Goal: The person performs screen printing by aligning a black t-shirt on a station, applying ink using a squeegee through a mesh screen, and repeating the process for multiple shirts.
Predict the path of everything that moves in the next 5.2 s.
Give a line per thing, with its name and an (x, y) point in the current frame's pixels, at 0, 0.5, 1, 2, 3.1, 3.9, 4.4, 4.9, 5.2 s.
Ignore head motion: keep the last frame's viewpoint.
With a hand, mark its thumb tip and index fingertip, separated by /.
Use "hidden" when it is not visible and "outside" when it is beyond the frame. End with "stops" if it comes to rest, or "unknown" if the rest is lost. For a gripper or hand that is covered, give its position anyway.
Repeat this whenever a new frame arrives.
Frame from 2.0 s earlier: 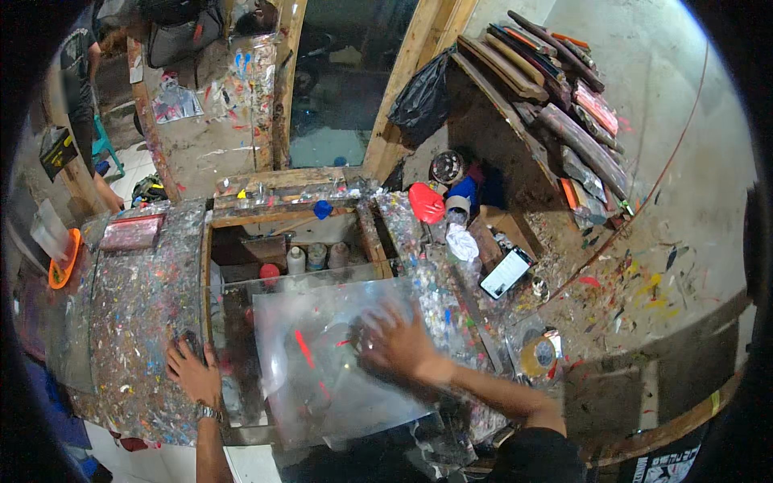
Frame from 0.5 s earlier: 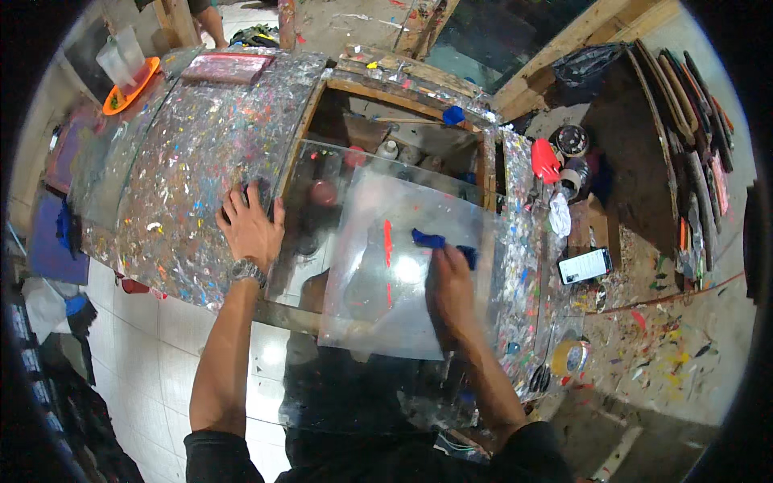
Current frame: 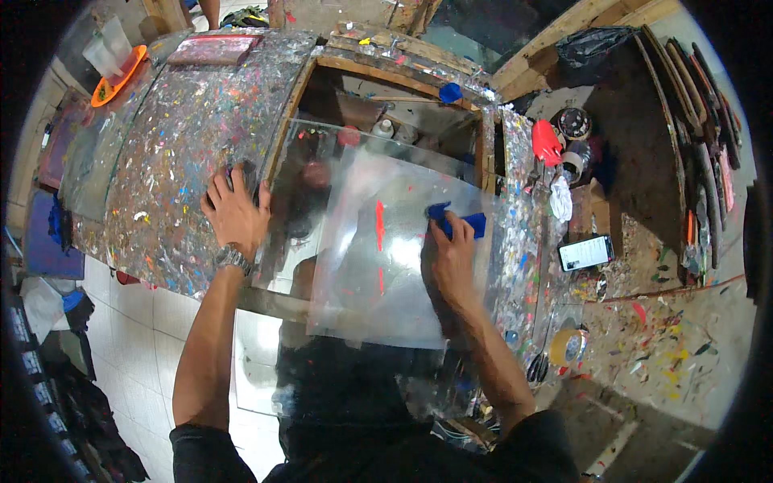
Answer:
small blue cloth: (457, 220) (451, 225) (434, 198) (415, 189) (379, 263) (355, 290) (415, 250) (415, 195) (413, 201)
right hand: (429, 251)/(427, 231) (424, 263)/(422, 247) (411, 228)/(410, 197) (396, 221)/(391, 188) (382, 293)/(369, 272) (352, 321)/(344, 303) (400, 279)/(392, 256) (372, 226)/(370, 211) (360, 248)/(355, 238)

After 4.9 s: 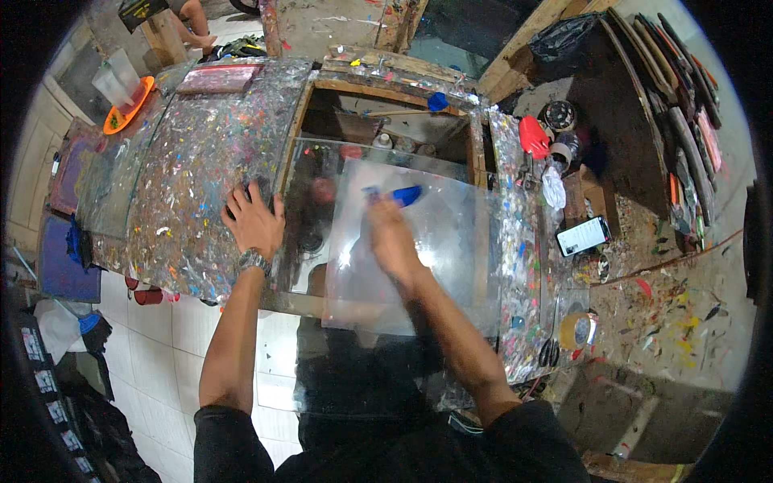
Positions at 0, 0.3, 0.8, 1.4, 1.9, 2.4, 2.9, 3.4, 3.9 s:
small blue cloth: (396, 196) (397, 200) (353, 308) hidden hidden hidden hidden hidden hidden
left hand: (265, 201)/(242, 190) (265, 201)/(241, 190) (258, 204)/(233, 193) (278, 213)/(252, 196) (230, 389)/(223, 386) (295, 425)/(284, 422) (313, 408)/(293, 405) (284, 423)/(282, 421) (285, 445)/(289, 447)
right hand: (363, 230)/(360, 216) (355, 251)/(349, 242) (353, 329)/(345, 309) (557, 132)/(568, 123) (221, 291)/(208, 257) (224, 281)/(188, 258) (212, 285)/(177, 264) (223, 292)/(194, 271) (240, 292)/(219, 270)

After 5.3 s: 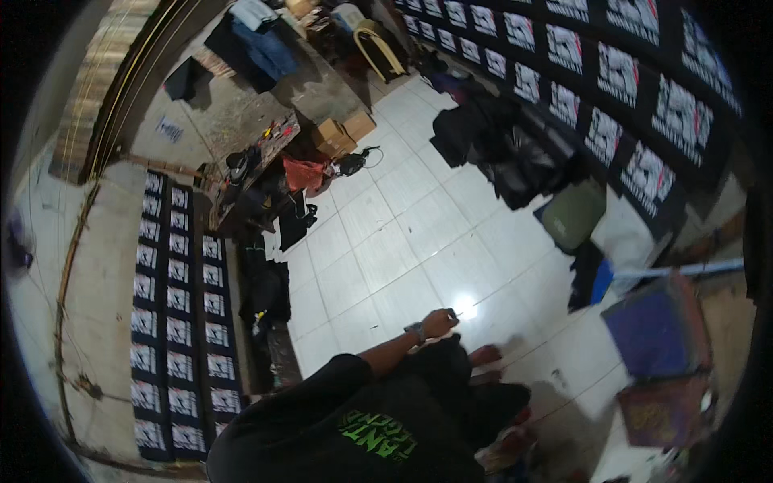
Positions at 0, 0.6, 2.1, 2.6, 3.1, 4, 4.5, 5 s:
blue-violet printing screen: (650, 334) (650, 334) (622, 351) (616, 353) (646, 337) stops
red-stained purple printing screen: hidden (676, 307) (673, 321) (663, 344) (687, 317) stops
printing screen with yellow calligraphy: (663, 413) (663, 413) (663, 413) (663, 413) (663, 413) (642, 430) (621, 440) (623, 441)
left hand: (453, 323)/(448, 320) (588, 335)/(597, 326) (644, 298)/(654, 296) (636, 297)/(645, 305) (653, 287)/(667, 268) (681, 392)/(690, 395) (679, 364)/(690, 364) (678, 361)/(692, 361)
right hand: (489, 430)/(507, 427) (594, 394)/(600, 392) (634, 347)/(616, 374) (635, 347)/(613, 369) (666, 319)/(656, 333) (650, 420)/(640, 427) (625, 435)/(609, 451) (630, 435)/(610, 447)

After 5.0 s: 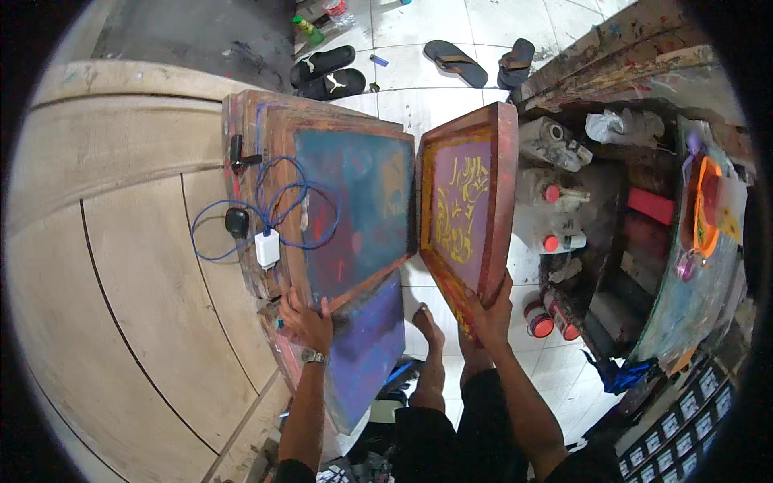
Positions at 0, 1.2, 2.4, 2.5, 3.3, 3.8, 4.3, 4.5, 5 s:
printing screen with yellow calligraphy: (464, 211) (452, 213) (416, 210) stops
teal printing screen: (350, 211) (345, 205) (348, 216) (358, 221) (354, 220) (353, 218) (364, 224) (347, 230) (347, 230)
purple screen with lettered wooden frame: (284, 193) (284, 193) (284, 193) (284, 193) (284, 193) (284, 193) (284, 193) (284, 193) (345, 213)
white charger with blue cable: (267, 248) (267, 248) (285, 211) (289, 219) (268, 235) (263, 245) (248, 415) (281, 462) (321, 478)
left hand: (322, 299)/(290, 287) (327, 301)/(291, 287) (306, 224)/(307, 195) (299, 230)/(298, 209) (284, 243)/(280, 219) (277, 252)/(261, 234) (256, 404)/(235, 398) (292, 447)/(270, 444) (319, 457)/(306, 465)
right hand: (467, 289)/(502, 267) (449, 300)/(478, 277) (348, 280)/(367, 232) (358, 283)/(378, 234) (355, 280)/(386, 232) (356, 279)/(392, 234) (416, 277)/(421, 230) (304, 257)/(316, 218) (364, 238)/(382, 209)

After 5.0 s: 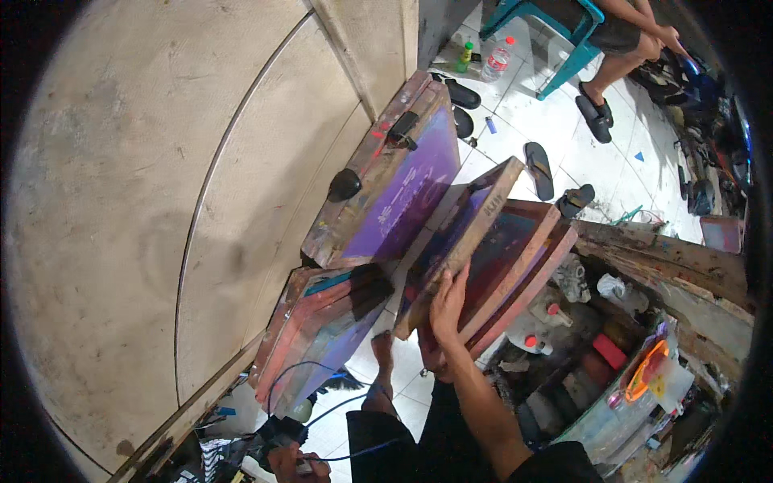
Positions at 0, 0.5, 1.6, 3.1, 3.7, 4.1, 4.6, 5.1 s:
purple screen with lettered wooden frame: (459, 248) (452, 241) (396, 227) (453, 238) (473, 253) (473, 253) (463, 245) (443, 203)
purple screen with white text: (399, 193) (399, 193) (399, 193) (431, 222) (418, 196) (399, 180) stops
white charger with blue cable: (302, 466) (312, 460) (305, 467) (337, 430) (357, 432) (335, 447) stops
rounded black case: (344, 185) (344, 185) (344, 185) hidden hidden hidden (456, 276) (492, 317)
small black clip-like gadget: (403, 128) (403, 128) (422, 139) hidden hidden hidden hidden hidden
left hand: (298, 443)/(280, 448) (290, 435)/(286, 447) (314, 449)/(298, 452) (349, 421)/(341, 401) (362, 427)/(356, 404) (337, 433)/(329, 417) (341, 435)/(335, 419) (343, 439)/(326, 419)
right hand: (450, 271)/(468, 256) (437, 264)/(460, 248) (403, 129)/(416, 123) (431, 307)/(435, 279) (392, 289)/(404, 256) (373, 259)/(395, 215) (440, 273)/(465, 264) (472, 313)/(519, 287)

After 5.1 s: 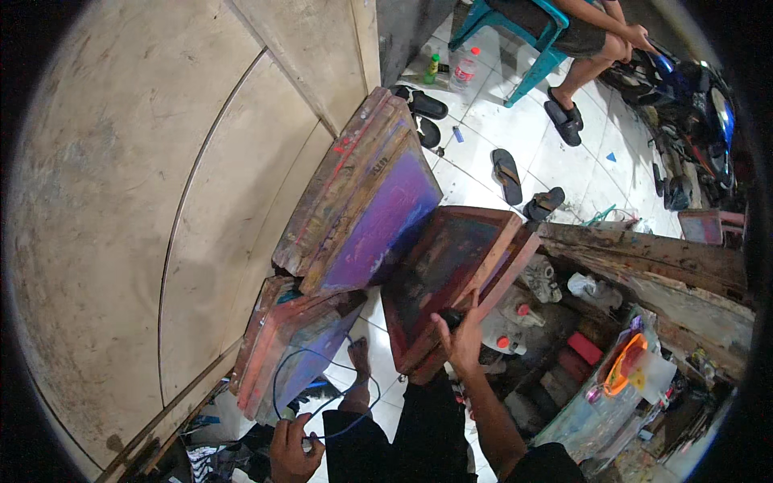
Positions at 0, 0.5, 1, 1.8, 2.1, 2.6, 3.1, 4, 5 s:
printing screen with yellow calligraphy: (498, 287) (498, 287) (466, 288) (452, 287) stops
teal printing screen: (447, 280) (403, 235) (380, 242) (380, 242) (380, 242) (395, 241) (351, 335) outside outside
white charger with blue cable: (307, 443) (304, 442) (302, 441) (325, 462) outside (420, 472) outside (346, 219) (306, 198)
rounded black case: (451, 319) (450, 335) (449, 351) (375, 480) outside outside outside (357, 279) (289, 245)
left hand: (316, 439)/(299, 420) (314, 431)/(298, 408) (309, 431)/(299, 408) (328, 462)/(330, 434) (300, 445)/(332, 425) (356, 299)/(343, 276) (309, 429)/(278, 409) outside outside
right hand: (432, 316)/(478, 289) (344, 275)/(381, 245) (439, 350)/(440, 339) outside/(351, 476) outside outside outside (327, 294)/(340, 255) (287, 252)/(297, 224)

